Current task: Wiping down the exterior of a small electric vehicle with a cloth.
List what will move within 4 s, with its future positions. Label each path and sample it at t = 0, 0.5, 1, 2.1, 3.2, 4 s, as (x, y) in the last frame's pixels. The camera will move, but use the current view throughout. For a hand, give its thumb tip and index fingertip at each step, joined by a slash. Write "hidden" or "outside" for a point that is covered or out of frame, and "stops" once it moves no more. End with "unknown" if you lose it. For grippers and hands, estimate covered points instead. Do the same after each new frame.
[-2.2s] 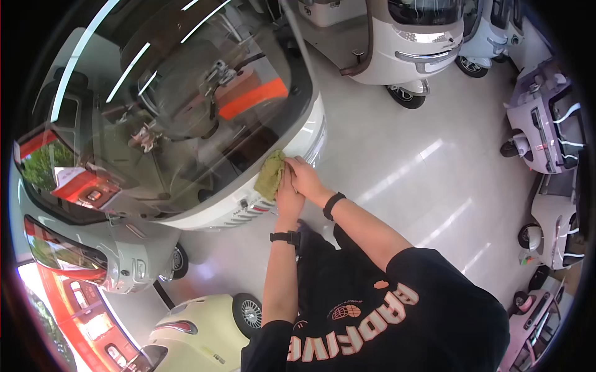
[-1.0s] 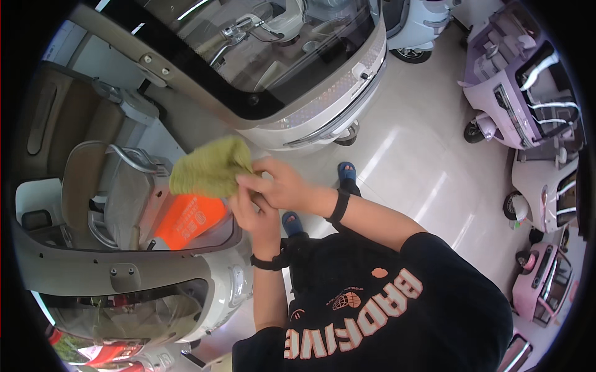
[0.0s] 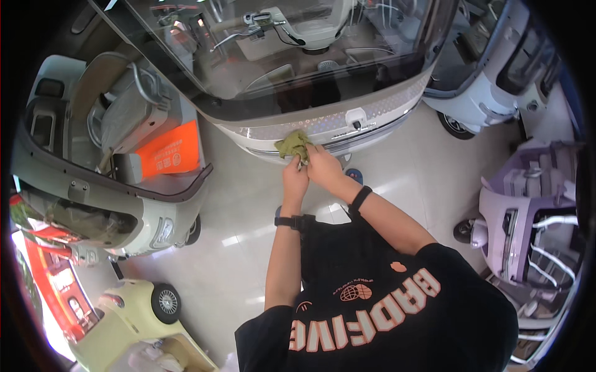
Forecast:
olive green cleaning cloth: (293, 145) (234, 215) (288, 139) (245, 162) (254, 168) (318, 147)
left hand: (309, 163)/(303, 152) (256, 195)/(247, 189) (300, 142)/(290, 138) (259, 166)/(260, 159) (273, 170)/(272, 165) (307, 151)/(308, 145)
right hand: (311, 162)/(307, 145) (295, 200)/(276, 198) (320, 166)/(309, 144) (260, 179)/(249, 160) (269, 177)/(265, 171) (323, 141)/(323, 134)

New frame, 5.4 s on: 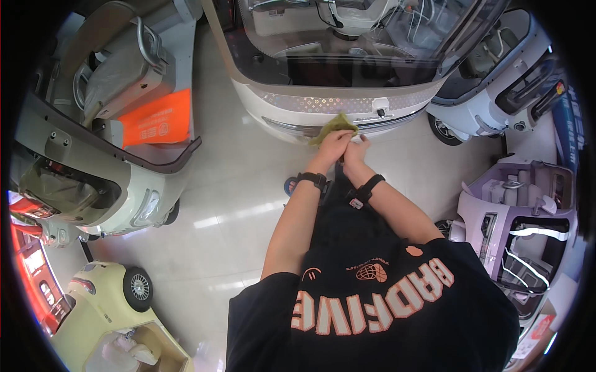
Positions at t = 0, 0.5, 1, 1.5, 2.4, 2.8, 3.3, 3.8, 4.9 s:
olive green cleaning cloth: (335, 127) (264, 127) (359, 133) (275, 135) (345, 128) (261, 143) (341, 108) (251, 147) (298, 205)
left hand: (344, 133)/(344, 127) (270, 131)/(279, 131) (359, 132)/(367, 136) (263, 142)/(271, 133) (319, 122)/(322, 117) (281, 141)/(278, 131) (323, 116)/(325, 107) (259, 142)/(257, 131) (295, 210)/(284, 197)
right hand: (339, 135)/(346, 133) (273, 139)/(270, 134) (354, 137)/(363, 132) (274, 147)/(278, 127) (330, 127)/(347, 122) (285, 142)/(294, 123) (319, 113)/(341, 103) (257, 136)/(256, 126) (298, 205)/(284, 184)

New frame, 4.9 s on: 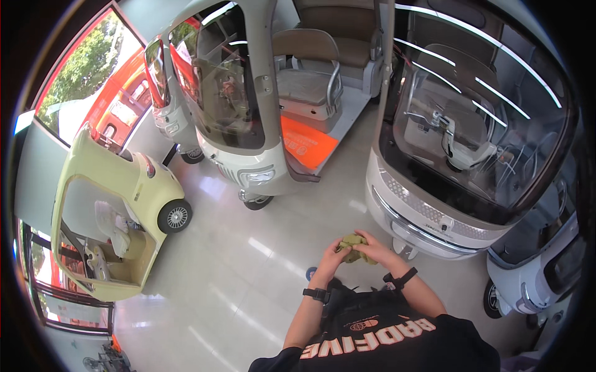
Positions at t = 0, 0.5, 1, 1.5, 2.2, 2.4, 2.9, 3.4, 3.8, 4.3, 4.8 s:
olive green cleaning cloth: (353, 248) (285, 226) (283, 193) (254, 166) (290, 161) (270, 163) (260, 161) (257, 122) (247, 140) (252, 125) (248, 153)
left hand: (350, 247)/(350, 237) (278, 223)/(279, 212) (277, 205)/(280, 190) (255, 182)/(255, 164) (271, 181)/(280, 162) (255, 182)/(260, 164) (252, 179)/(252, 160) (257, 148)/(252, 127) (248, 158)/(247, 144) (255, 148)/(256, 131) (256, 175)/(257, 167)
right hand: (354, 246)/(355, 231) (283, 225)/(284, 217) (289, 193)/(286, 189) (256, 164)/(255, 164) (289, 166)/(296, 167) (263, 161)/(270, 162) (256, 161)/(264, 161) (251, 129)/(254, 122) (246, 147)/(244, 140) (252, 132)/(249, 124) (243, 151)/(244, 147)

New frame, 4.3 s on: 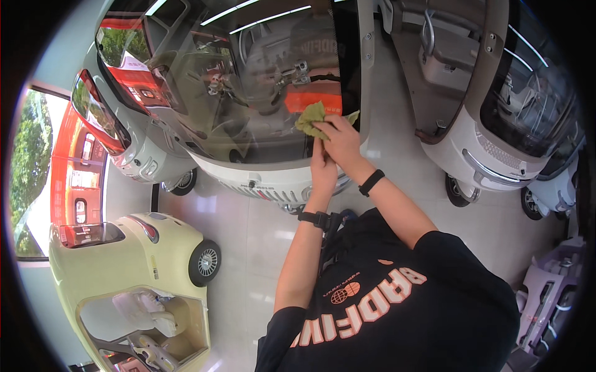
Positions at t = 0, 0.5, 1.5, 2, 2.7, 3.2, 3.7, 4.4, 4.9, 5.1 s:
olive green cleaning cloth: (315, 120) (306, 161) (316, 163) (303, 167) (300, 175) (306, 178) (302, 179) (305, 176) (296, 175) (299, 174)
left hand: (332, 154)/(319, 127) (327, 185)/(319, 174) (315, 175)/(307, 168) (303, 171)/(289, 169) (295, 177)/(294, 169) (308, 179)/(307, 170) (301, 181)/(298, 174) (301, 181)/(300, 172) (295, 173)/(294, 167) (295, 175)/(291, 171)
right hand: (324, 132)/(317, 121) (307, 164)/(304, 157) (317, 161)/(317, 155) (311, 171)/(306, 167) (306, 179)/(300, 171) (302, 170)/(305, 167) (303, 181)/(298, 169) (306, 179)/(307, 172) (302, 176)/(302, 168) (305, 175)/(303, 165)

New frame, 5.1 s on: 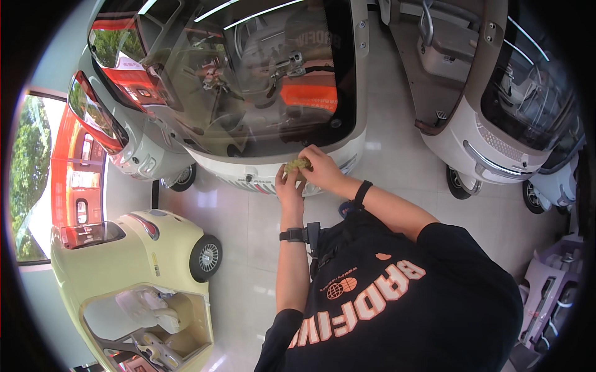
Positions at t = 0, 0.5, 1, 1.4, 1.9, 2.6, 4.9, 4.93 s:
olive green cleaning cloth: (297, 166) (289, 176) (291, 176) (288, 177) (267, 147) (215, 137) (223, 80) (221, 81)
left hand: (293, 168)/(289, 163) (291, 179)/(277, 170) (290, 179)/(277, 174) (285, 179)/(274, 175) (264, 150)/(251, 147) (235, 132)/(223, 136) (219, 94)/(213, 86) (217, 95)/(211, 87)
right hand: (302, 167)/(301, 157) (300, 177)/(293, 145) (298, 179)/(292, 140) (300, 183)/(291, 155) (308, 175)/(299, 167) (317, 171)/(307, 164) (238, 83)/(223, 75) (236, 88)/(221, 81)

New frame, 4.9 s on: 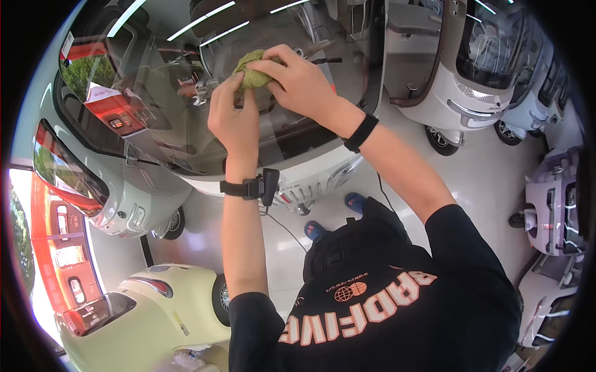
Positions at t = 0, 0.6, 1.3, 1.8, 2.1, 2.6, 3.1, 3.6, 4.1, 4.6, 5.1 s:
olive green cleaning cloth: (253, 71) (234, 141) (172, 160) (145, 129) (130, 111) (205, 173) (157, 103) (205, 165) (166, 153) (232, 166) (375, 141)
left hand: (248, 89)/(242, 79) (234, 146)/(229, 135) (174, 165)/(166, 156) (145, 139)/(139, 134) (136, 127)/(125, 116) (204, 178)/(202, 174) (159, 119)/(154, 113) (200, 171)/(198, 164) (167, 160)/(163, 151) (244, 177)/(240, 175) (370, 144)/(368, 140)
right hand: (270, 78)/(255, 70) (243, 144)/(233, 133) (178, 167)/(168, 157) (155, 136)/(144, 128) (144, 120)/(127, 113) (214, 178)/(203, 170) (176, 112)/(157, 104) (214, 171)/(202, 160) (175, 157)/(163, 152) (241, 177)/(237, 174) (377, 140)/(371, 134)

